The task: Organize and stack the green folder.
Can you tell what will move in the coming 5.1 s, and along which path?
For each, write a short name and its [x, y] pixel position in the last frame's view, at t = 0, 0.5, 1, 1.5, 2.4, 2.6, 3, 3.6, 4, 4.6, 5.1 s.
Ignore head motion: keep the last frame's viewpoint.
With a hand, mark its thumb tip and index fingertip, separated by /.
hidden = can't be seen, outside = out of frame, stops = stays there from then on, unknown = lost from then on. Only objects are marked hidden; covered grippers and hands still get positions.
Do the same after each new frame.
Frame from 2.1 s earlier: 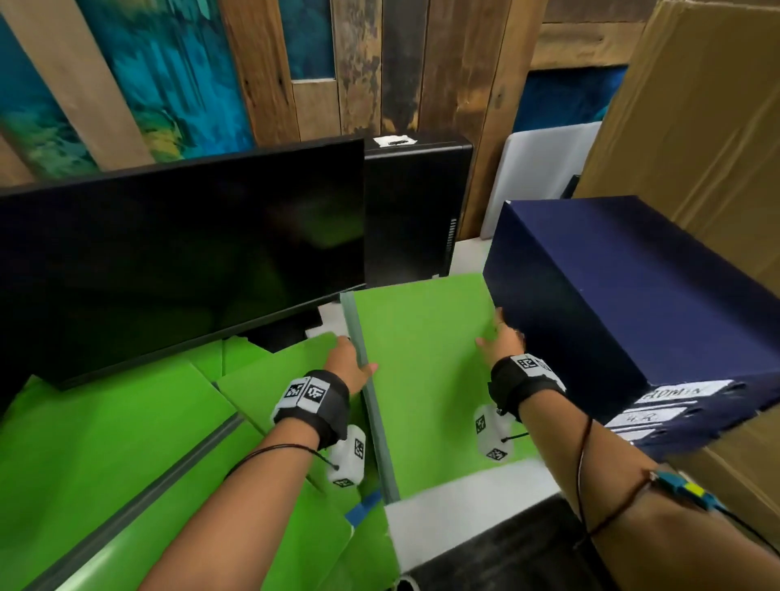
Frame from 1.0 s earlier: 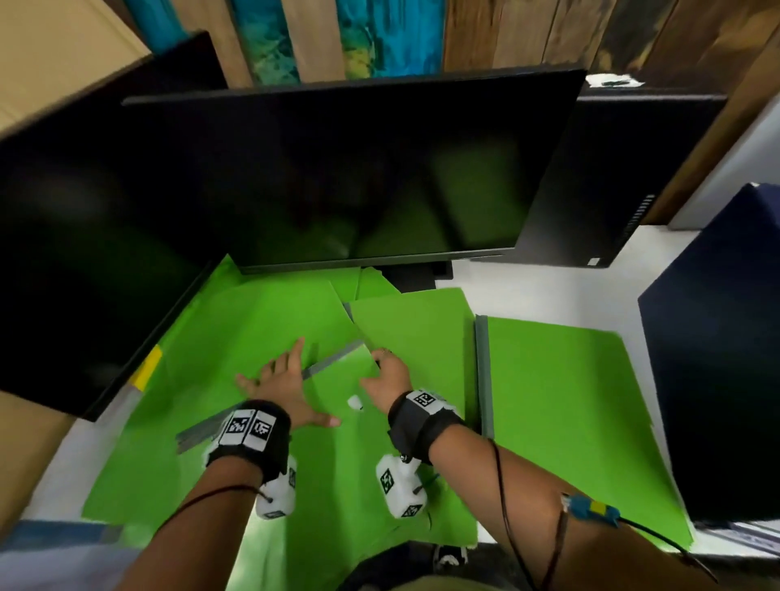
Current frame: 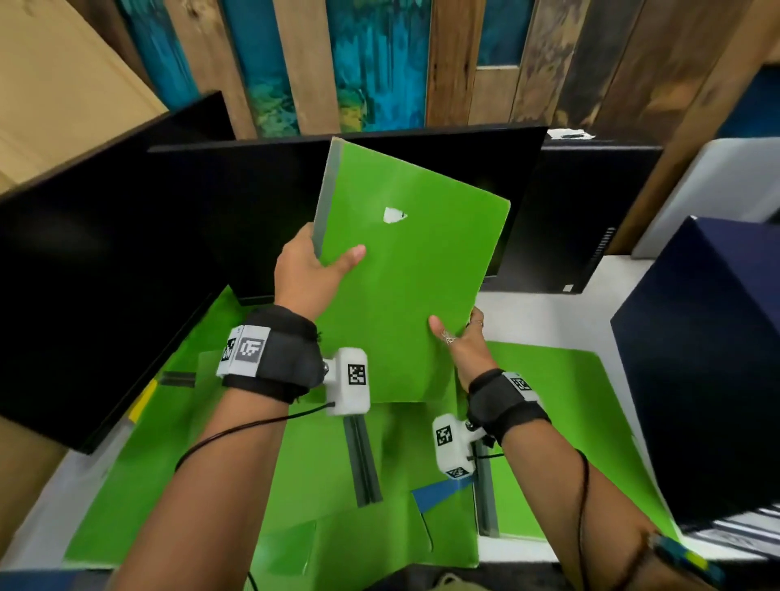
green folder with white patch: [402, 278] [504, 395] [535, 444] [557, 405] [557, 405] [557, 405] [557, 405] hidden hidden hidden hidden
light green folder with grey spine: [363, 461] [363, 461] [363, 461] [353, 409] [322, 405] [331, 380] [470, 408] [526, 425] stops
glossy green folder with grey spine: [177, 390] [177, 390] [177, 390] [177, 390] [177, 390] [177, 390] [177, 390] [177, 390] [261, 392] [292, 435] [311, 433]
left hand: [363, 245]/[331, 235] [444, 373]/[431, 364] [461, 376]/[438, 353] [311, 361]/[306, 326] [348, 275]/[336, 300] [318, 257]/[313, 279] [422, 360]/[408, 345] [418, 378]/[414, 344] [309, 412]/[222, 391] [318, 500]/[291, 406] [314, 489]/[274, 402]
right hand: [429, 320]/[464, 308] [541, 387]/[585, 361] [532, 392]/[556, 372] [367, 367]/[366, 318] [326, 305]/[365, 227] [388, 296]/[413, 279] [510, 361]/[554, 335] [531, 376]/[557, 357] [354, 375]/[351, 358] [356, 376]/[410, 334] [392, 352]/[420, 354]

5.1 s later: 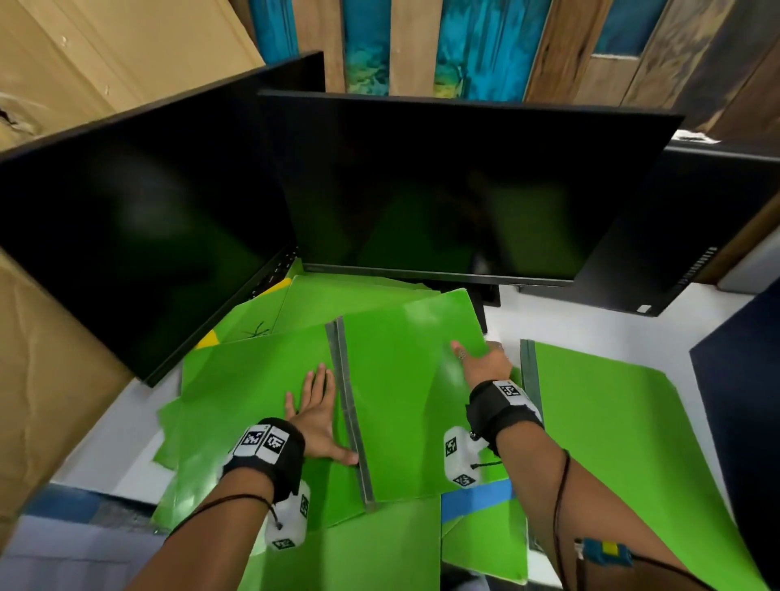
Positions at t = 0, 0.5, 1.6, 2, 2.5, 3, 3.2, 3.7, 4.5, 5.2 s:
glossy green folder with grey spine: [384, 402] [421, 377] [598, 417] [620, 447] [620, 447] [620, 447] [620, 447] [620, 447] hidden hidden
matte green folder with grey spine: [366, 548] [366, 548] [366, 548] [366, 548] [359, 403] [350, 419] [359, 374] [404, 342] [597, 444] [625, 454]
left hand: [358, 465]/[327, 371] [393, 329]/[321, 288] [517, 408]/[502, 331] [485, 391]/[495, 337] [290, 382]/[242, 390] [298, 305]/[283, 255] [337, 269]/[260, 252] [377, 282]/[378, 267] [536, 434]/[505, 377] [546, 474]/[557, 415]
right hand: [453, 341]/[480, 349] [506, 302]/[488, 332] [636, 377]/[674, 387] [620, 391]/[659, 378] [390, 440]/[399, 370] [391, 394]/[415, 362] [408, 342]/[438, 329] [454, 321]/[438, 320] [617, 431]/[693, 444] [610, 483]/[631, 445]

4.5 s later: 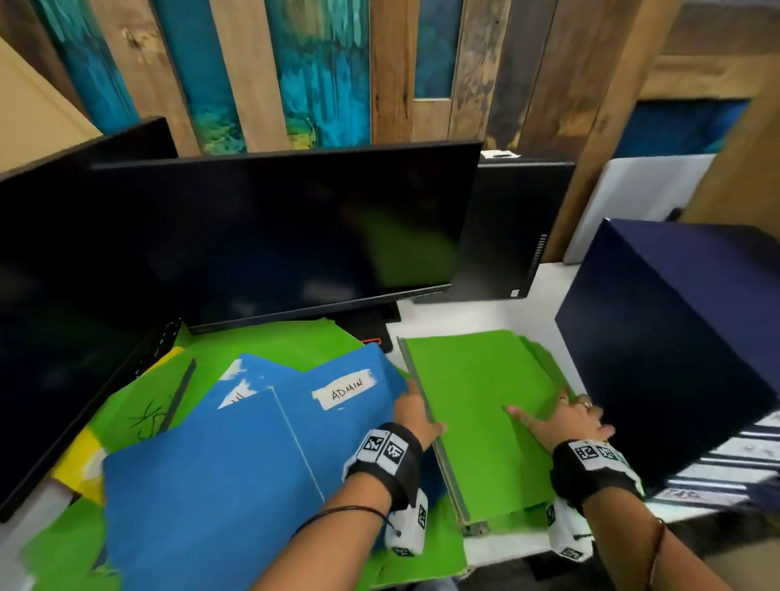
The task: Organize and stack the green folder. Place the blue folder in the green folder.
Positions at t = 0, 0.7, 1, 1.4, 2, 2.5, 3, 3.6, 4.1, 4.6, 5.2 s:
matte green folder with grey spine: [481, 420] [501, 422] [511, 418] [511, 418] [511, 418] [511, 418] [511, 418] [511, 418] [511, 418] [511, 418] hidden
blue ADMIN folder with neat label: [274, 463] [274, 463] [274, 463] [293, 469] [274, 429] [322, 384] [437, 413] [502, 452] [507, 460] [507, 460] [549, 544]
blue ADMIN folder with torn white patches: [244, 380] [244, 380] [244, 380] [244, 380] [244, 380] [244, 380] [244, 380] [288, 440] [306, 426] [349, 385] [503, 428]
left hand: [447, 428]/[412, 385] [463, 462]/[462, 405] [463, 443]/[452, 389] [291, 405]/[245, 378] [235, 314]/[247, 320] [230, 222]/[271, 211] [378, 344]/[364, 324] [282, 449]/[215, 441] [232, 454]/[214, 462] [264, 392]/[248, 377] [440, 395]/[428, 389]
right hand: [508, 403]/[566, 394] [514, 450]/[525, 411] [494, 418]/[509, 406] [374, 419]/[398, 403] [361, 387]/[388, 363] [333, 335]/[348, 330] [439, 351]/[471, 320] [514, 404]/[517, 380] [485, 411]/[518, 379] [485, 414]/[517, 382] [539, 364]/[547, 398]

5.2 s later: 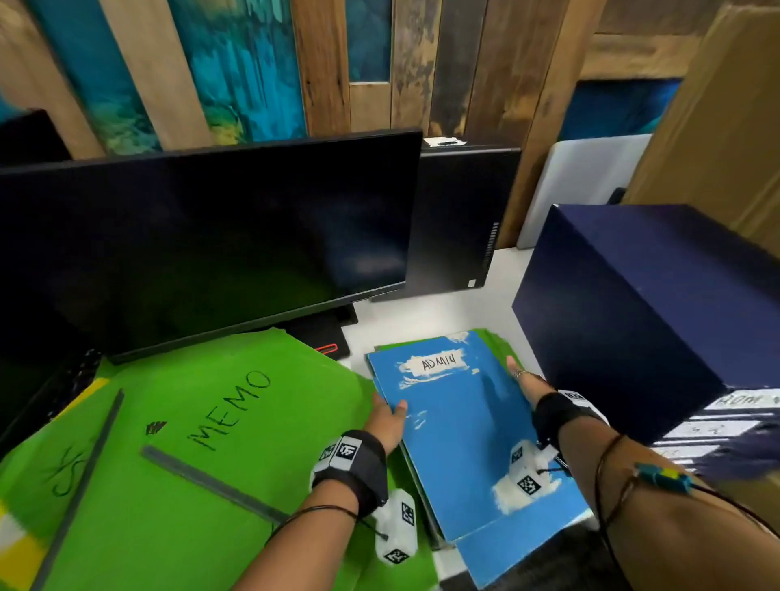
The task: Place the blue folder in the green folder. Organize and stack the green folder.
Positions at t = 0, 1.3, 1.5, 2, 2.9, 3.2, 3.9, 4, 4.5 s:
blue ADMIN folder with torn white patches: [466, 433] [480, 375] [491, 314] [479, 358] [497, 425] [478, 457] stops
green MEMO folder: [256, 426] [256, 426] [256, 426] [256, 426] [256, 426] [256, 426] [230, 451] [216, 448] [355, 408]
left hand: [401, 401]/[389, 394] [415, 344]/[403, 334] [411, 302]/[392, 280] [397, 350]/[353, 270] [417, 399]/[397, 387] [352, 401]/[326, 375] [190, 456]/[172, 474] [175, 451]/[158, 467] [319, 414]/[304, 415]
right hand: [499, 357]/[509, 388] [502, 305]/[520, 300] [526, 272]/[537, 257] [513, 324]/[527, 290] [506, 369]/[538, 345] [454, 366]/[462, 345] [297, 470]/[303, 424] [295, 445]/[312, 395] [420, 391]/[441, 361]

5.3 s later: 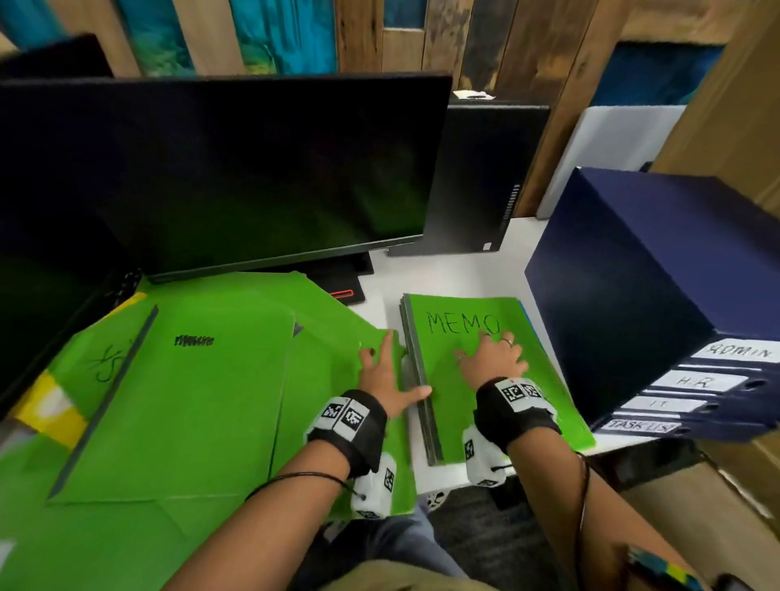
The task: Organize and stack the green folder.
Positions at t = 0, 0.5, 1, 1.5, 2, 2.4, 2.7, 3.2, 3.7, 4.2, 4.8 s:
green folder with scribbled-out label: [189, 402] [208, 395] [230, 361] [433, 348] [461, 365] [461, 365] [461, 365] [461, 365] [461, 365] hidden hidden
green TASK LIST folder: [100, 359] [100, 359] [100, 359] [100, 359] [100, 359] [218, 380] [221, 372] [303, 292] [431, 323] [472, 364] [486, 357]
left hand: [430, 393]/[389, 334] [163, 413]/[94, 411] [142, 385]/[133, 381] [378, 362]/[372, 344] [360, 374]/[350, 344] [260, 429]/[199, 367] [257, 430]/[190, 363] [269, 297]/[260, 271] [348, 312]/[399, 276] [419, 379]/[424, 338] [296, 353]/[295, 312]
right hand: [462, 353]/[487, 335] [272, 401]/[298, 369] [302, 354]/[319, 322] [462, 341]/[519, 320] [445, 344]/[445, 326] [290, 371]/[328, 343] [300, 330]/[317, 324] [408, 207]/[387, 217] [461, 316]/[499, 310] [504, 361]/[562, 359] [370, 344]/[375, 330]

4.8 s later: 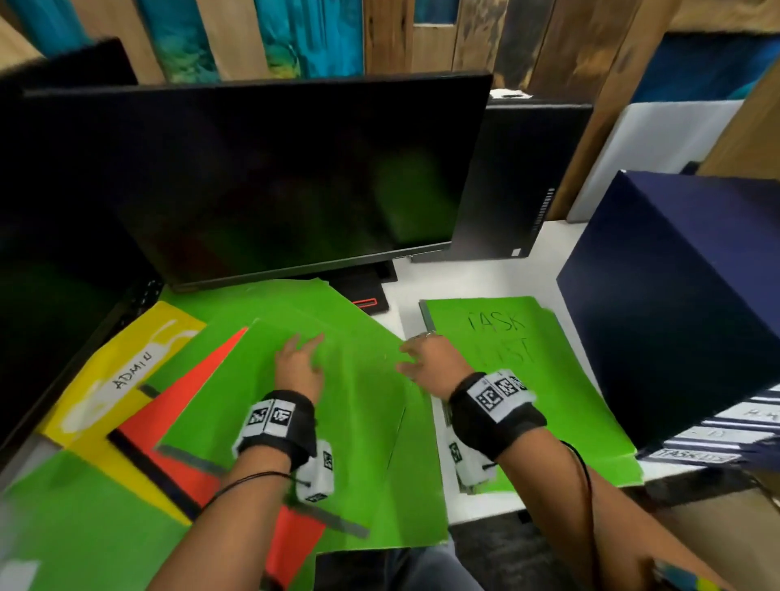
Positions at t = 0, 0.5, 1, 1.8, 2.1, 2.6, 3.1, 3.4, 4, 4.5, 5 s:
shiny plain green folder: [292, 420] [276, 423] [252, 399] [492, 335] [527, 373] [525, 372] [525, 372] [525, 372] [525, 372] hidden hidden
red folder with black spine: [183, 433] [219, 470] [181, 447] [421, 378] [472, 402] [434, 330] [434, 330] [434, 330] [434, 330] [441, 326] [446, 293]
green folder with faint writing: [238, 307] [238, 307] [238, 307] [238, 307] [238, 307] [238, 307] [282, 371] [286, 364] [466, 356] [525, 401] [529, 389]
left hand: [320, 367]/[319, 325] [189, 435]/[128, 465] [107, 393]/[110, 385] [379, 283]/[387, 282] [442, 352]/[446, 347] [327, 364]/[303, 347] [227, 400]/[202, 419] [210, 376]/[193, 386] [410, 346]/[386, 326] [474, 354]/[433, 355] [476, 334]/[438, 329]
right hand: [399, 361]/[403, 345] [325, 401]/[355, 347] [309, 379]/[354, 334] [519, 315]/[544, 325] [567, 371]/[595, 380] [475, 342]/[485, 329] [337, 363]/[373, 326] [350, 337]/[378, 336] [527, 355]/[566, 360] [547, 366]/[577, 367] [537, 353]/[558, 365]

